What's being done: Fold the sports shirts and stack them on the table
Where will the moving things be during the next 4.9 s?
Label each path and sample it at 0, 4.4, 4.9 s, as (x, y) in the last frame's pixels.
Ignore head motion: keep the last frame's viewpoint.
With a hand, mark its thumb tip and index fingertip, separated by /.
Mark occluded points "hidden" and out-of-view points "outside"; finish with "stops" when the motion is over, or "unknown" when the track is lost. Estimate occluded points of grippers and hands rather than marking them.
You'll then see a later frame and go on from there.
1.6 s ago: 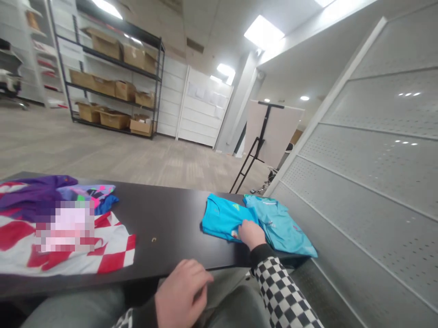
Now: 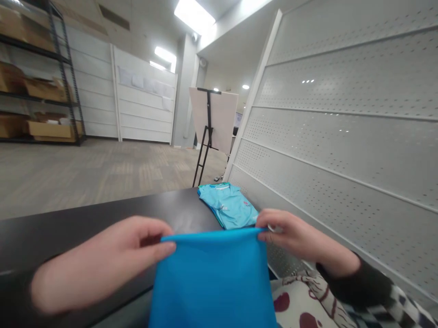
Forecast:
bright blue folded sports shirt: (214, 278) (225, 205) (225, 205)
left hand: (185, 229)/(175, 240) outside unknown

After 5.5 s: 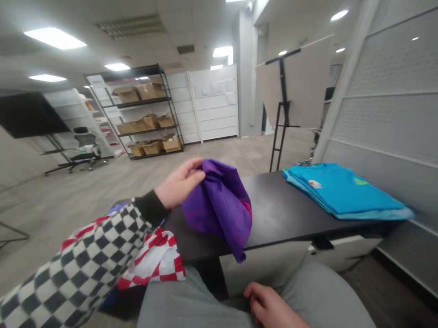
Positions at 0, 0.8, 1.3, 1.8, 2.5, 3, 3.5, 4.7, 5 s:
purple sports shirt with pink-striped sleeve: (220, 205) (236, 234) (236, 235) (241, 232) (254, 264) (248, 259) (238, 264) (240, 246) (241, 232)
left hand: (200, 173)/(205, 162) (215, 219)/(219, 212) (210, 211)/(211, 206) (213, 217)/(210, 219) (240, 271)/(242, 239) (201, 236)/(204, 241) (192, 218)/(198, 224) (193, 208)/(197, 200) (221, 192)/(217, 179)
right hand: (252, 305)/(244, 302) (246, 285)/(246, 275) (245, 262)/(241, 261) (235, 248)/(235, 233) (265, 238)/(252, 232) (312, 208)/(309, 207) (287, 241)/(297, 234) (315, 193)/(306, 193) (262, 184)/(264, 172)

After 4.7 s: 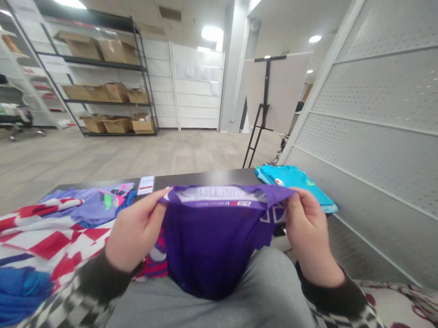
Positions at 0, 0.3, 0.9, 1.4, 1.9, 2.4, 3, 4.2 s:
purple sports shirt with pink-striped sleeve: (216, 237) (214, 222) (216, 216) (217, 214) (218, 213) (215, 215) (217, 219) (223, 217)
left hand: (169, 199)/(173, 190) (197, 182)/(195, 169) (188, 197)/(185, 188) (184, 200)/(186, 200) (159, 199)/(158, 200) (159, 215)/(156, 210) (204, 188)/(199, 181) (203, 187)/(203, 182)
right hand: (285, 190)/(277, 189) (238, 178)/(241, 167) (240, 192)/(240, 185) (240, 191)/(240, 185) (240, 191)/(239, 185) (236, 195)/(235, 188) (233, 196)/(233, 187) (251, 187)/(249, 182)

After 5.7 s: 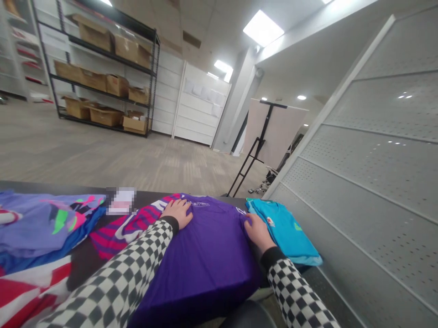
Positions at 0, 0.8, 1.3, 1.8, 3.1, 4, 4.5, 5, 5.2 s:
purple sports shirt with pink-striped sleeve: (204, 253) (198, 252) (186, 257) (188, 251) hidden (193, 252) stops
left hand: (191, 212)/(191, 203) (179, 215)/(179, 213) (145, 249)/(148, 234) (105, 228)/(95, 229) unknown
right hand: (246, 220)/(242, 215) (249, 233)/(249, 225) (248, 233)/(248, 226) (247, 231)/(249, 224) stops

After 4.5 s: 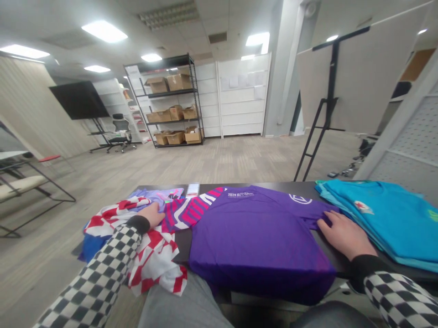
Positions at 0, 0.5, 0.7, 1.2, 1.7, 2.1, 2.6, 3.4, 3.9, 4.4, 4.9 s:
right hand: (319, 218)/(322, 214) (319, 218)/(323, 214) (319, 218)/(323, 213) (320, 218)/(323, 213) (322, 219)/(323, 214) (323, 219)/(324, 214) (325, 218)/(323, 211) (258, 219)/(260, 210) (254, 194)/(254, 189) (251, 196)/(250, 188) (244, 235)/(249, 217)

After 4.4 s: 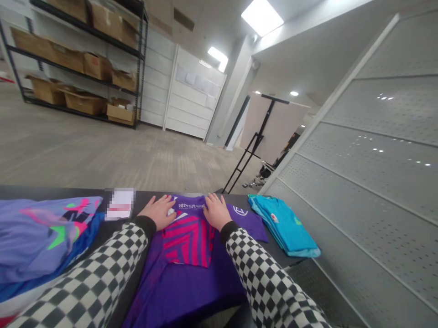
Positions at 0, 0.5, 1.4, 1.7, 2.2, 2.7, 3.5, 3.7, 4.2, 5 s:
purple sports shirt with pink-striped sleeve: (198, 255) (197, 260) (203, 257) (206, 250) (210, 251) (214, 250) (213, 253) stops
left hand: (174, 213)/(175, 203) (174, 212)/(174, 201) (179, 221)/(180, 217) (179, 220)/(180, 215) (178, 219)/(180, 214) (177, 219)/(179, 215) (188, 238)/(186, 238) (192, 231)/(190, 233) (192, 239)/(193, 235) (192, 231)/(192, 231)
right hand: (204, 209)/(202, 199) (198, 259)/(201, 234) (203, 250)/(200, 237) outside (166, 318)/(172, 301) outside/(195, 316) outside outside outside outside

